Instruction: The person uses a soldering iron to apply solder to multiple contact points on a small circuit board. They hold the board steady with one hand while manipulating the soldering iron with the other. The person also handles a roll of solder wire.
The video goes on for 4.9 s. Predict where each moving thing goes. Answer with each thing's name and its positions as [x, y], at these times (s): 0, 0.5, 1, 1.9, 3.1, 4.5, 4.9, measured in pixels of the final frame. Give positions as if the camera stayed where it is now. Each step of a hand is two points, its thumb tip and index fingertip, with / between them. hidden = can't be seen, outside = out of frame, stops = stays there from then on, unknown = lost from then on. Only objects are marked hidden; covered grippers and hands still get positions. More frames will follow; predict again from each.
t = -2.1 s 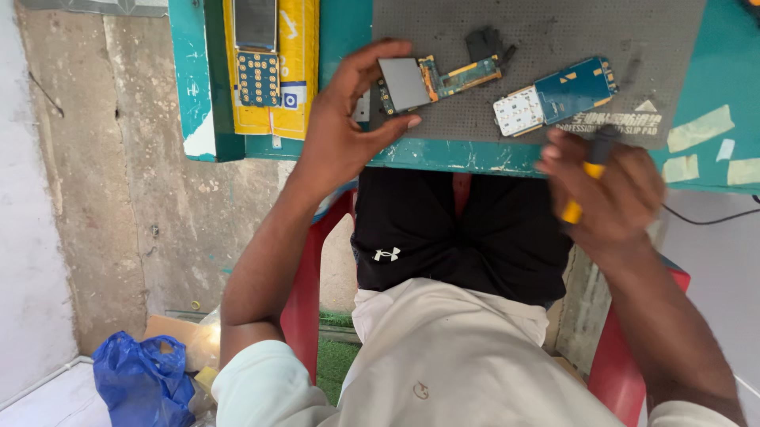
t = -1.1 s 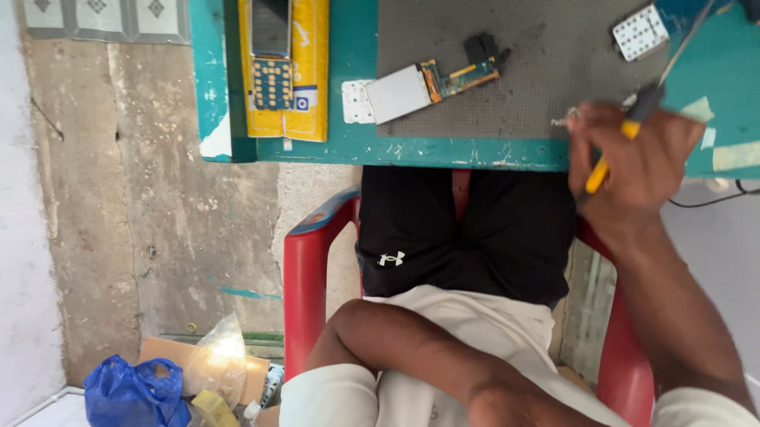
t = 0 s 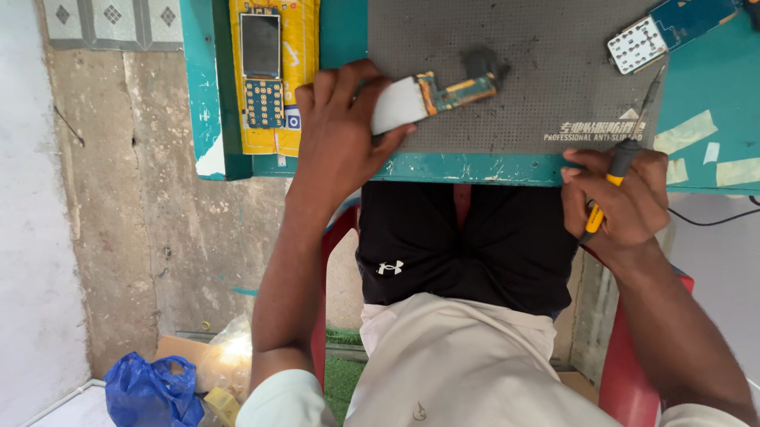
yellow-handled soldering iron: [622, 160] [601, 147] [574, 156] [555, 171] [561, 179] [554, 166] [552, 166]
narrow green circuit board with black speaker: [446, 95] [498, 89] [501, 68] [492, 69] [493, 69] [491, 65] [490, 64]
white-backed phone screen with ribbon cable: [397, 104] [445, 101] [456, 92] [458, 89] [463, 88] [462, 82] [463, 79]
left hand: [412, 135]/[387, 84] [460, 128]/[437, 74] [462, 119]/[447, 62] [461, 112]/[449, 71] [458, 107]/[454, 74] [461, 105]/[462, 74] [470, 102]/[464, 75]
right hand: [572, 162]/[574, 174] [588, 191]/[618, 138] [563, 169]/[588, 143] [552, 187]/[568, 156] [558, 195]/[568, 164] [554, 185]/[559, 149] [552, 183]/[559, 149]

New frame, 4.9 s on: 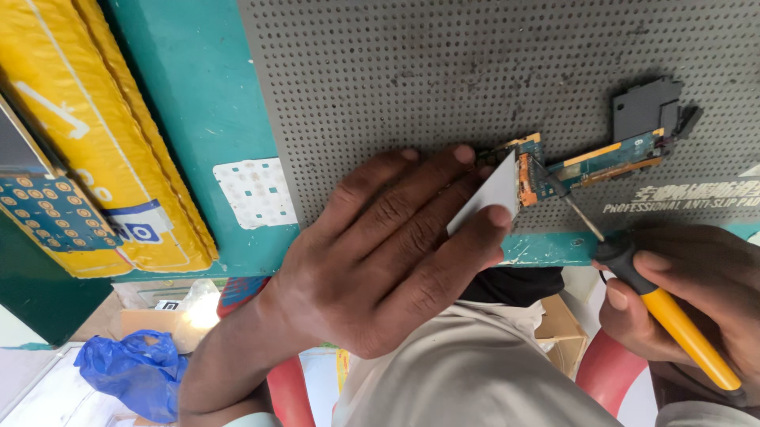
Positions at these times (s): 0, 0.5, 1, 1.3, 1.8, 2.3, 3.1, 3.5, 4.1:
white-backed phone screen with ribbon cable: [487, 199] [477, 212] [474, 216] [475, 216] [477, 214] [479, 214] [477, 216] [477, 217] [483, 214]
left hand: [501, 254]/[492, 208] [471, 240]/[463, 220] [473, 240]/[455, 229] [471, 236]/[453, 225] [472, 234]/[456, 227] [470, 233]/[455, 228] [470, 234]/[448, 233] [471, 231]/[448, 236] [457, 224]/[473, 216]
right hand: [614, 279]/[645, 249] [615, 281]/[646, 258] [619, 288]/[649, 263] [615, 281]/[653, 265] [620, 282]/[656, 266] [619, 282]/[655, 266] [626, 285]/[658, 263] [624, 283]/[658, 265] [608, 286]/[649, 262]

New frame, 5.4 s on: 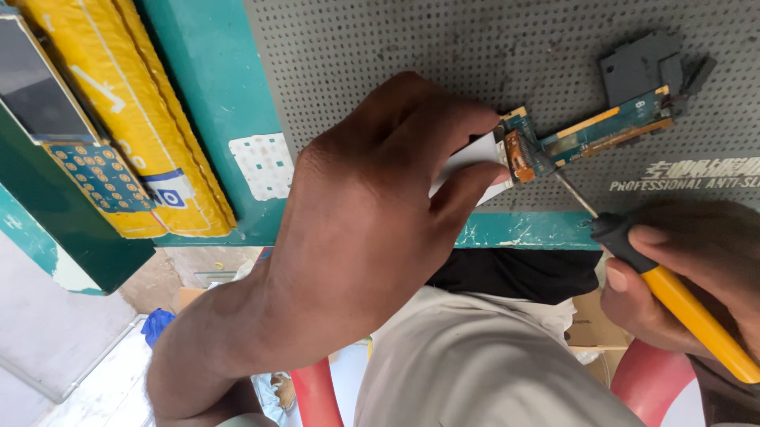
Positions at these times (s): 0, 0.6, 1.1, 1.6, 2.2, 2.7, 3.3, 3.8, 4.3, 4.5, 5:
yellow-handled soldering iron: [621, 240] [630, 240] [630, 242] [631, 245] [629, 244] [627, 248] [632, 256] stops
left hand: [486, 174]/[479, 123] [488, 166]/[487, 120] [488, 162]/[489, 131] [484, 167]/[489, 132] [488, 165]/[489, 135] [491, 169]/[486, 142] [490, 170]/[483, 149] [488, 170]/[485, 150] [481, 168]/[483, 154] [482, 167]/[482, 156] [487, 167]/[481, 149]
right hand: [617, 262]/[645, 226] [631, 269]/[656, 235] [623, 268]/[661, 231] [620, 271]/[657, 234] [622, 272]/[655, 233] [623, 276]/[655, 233] [631, 281]/[659, 243] [631, 279]/[661, 245] [626, 283]/[662, 250] [625, 285]/[666, 260] [632, 290]/[669, 251]

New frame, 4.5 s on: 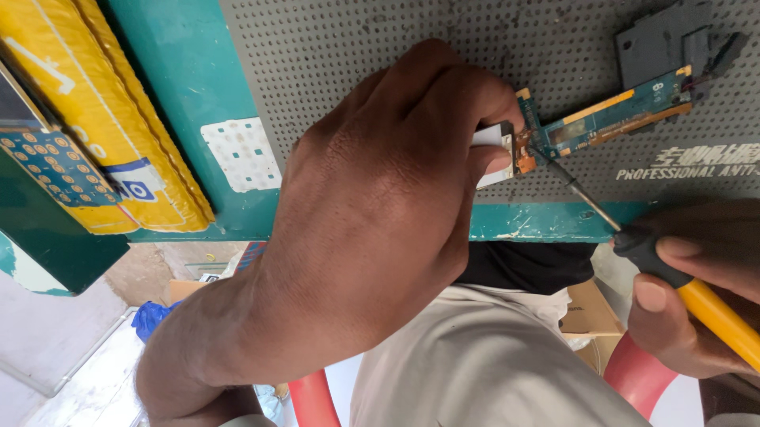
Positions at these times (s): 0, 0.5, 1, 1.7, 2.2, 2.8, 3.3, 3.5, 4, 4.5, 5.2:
yellow-handled soldering iron: [644, 251] [645, 251] [680, 236] [632, 258] [625, 269] [627, 268] [628, 267] [630, 267] stops
narrow green circuit board with black speaker: [557, 130] [557, 127] [566, 152] [567, 144] [558, 146] [555, 142] [555, 141] [557, 139] stops
white-backed phone screen with ribbon cable: [487, 145] [487, 143] [409, 204] [388, 221] [394, 219] hidden hidden hidden hidden hidden hidden
left hand: [490, 154]/[491, 142] [495, 154]/[490, 134] [433, 186]/[431, 161] [444, 201]/[423, 180] [438, 217]/[416, 189] [444, 223]/[424, 185] [450, 221]/[429, 181] [449, 218]/[430, 182] [442, 217]/[429, 178] [448, 221]/[427, 182] [444, 206]/[421, 175]
right hand: [632, 277]/[676, 251] [641, 282]/[681, 242] [668, 253]/[658, 226] [621, 268]/[659, 256] [615, 274]/[654, 268] [609, 276]/[659, 267] [609, 274]/[660, 267] [617, 277]/[660, 266] [614, 275]/[670, 268] [612, 278]/[667, 268] [619, 278]/[667, 262]

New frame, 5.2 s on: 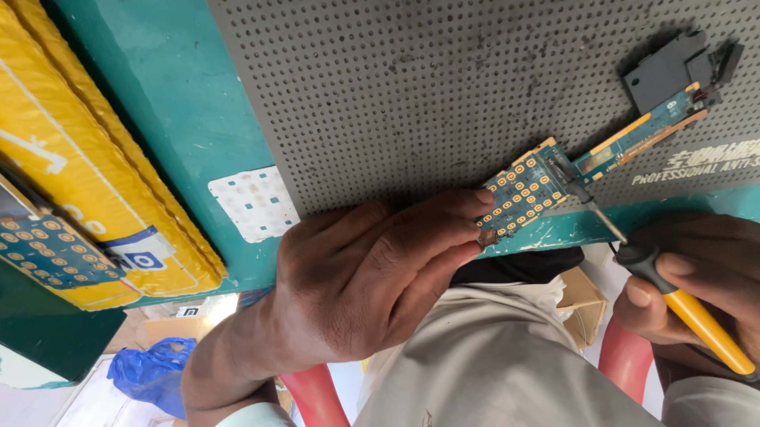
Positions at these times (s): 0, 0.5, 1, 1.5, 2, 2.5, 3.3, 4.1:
right hand: [626, 274]/[672, 257] [627, 275]/[675, 252] [630, 271]/[676, 253] [628, 274]/[679, 262] [637, 274]/[676, 257] [633, 275]/[678, 259] [638, 277]/[684, 258] [647, 279]/[682, 256]

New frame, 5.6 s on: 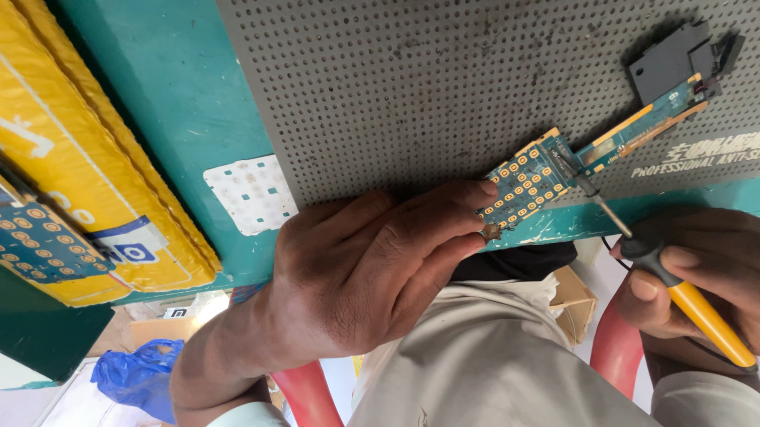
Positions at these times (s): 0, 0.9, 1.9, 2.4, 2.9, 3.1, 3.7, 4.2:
left hand: [474, 234]/[456, 206] [473, 235]/[461, 204] [470, 225]/[451, 195] stops

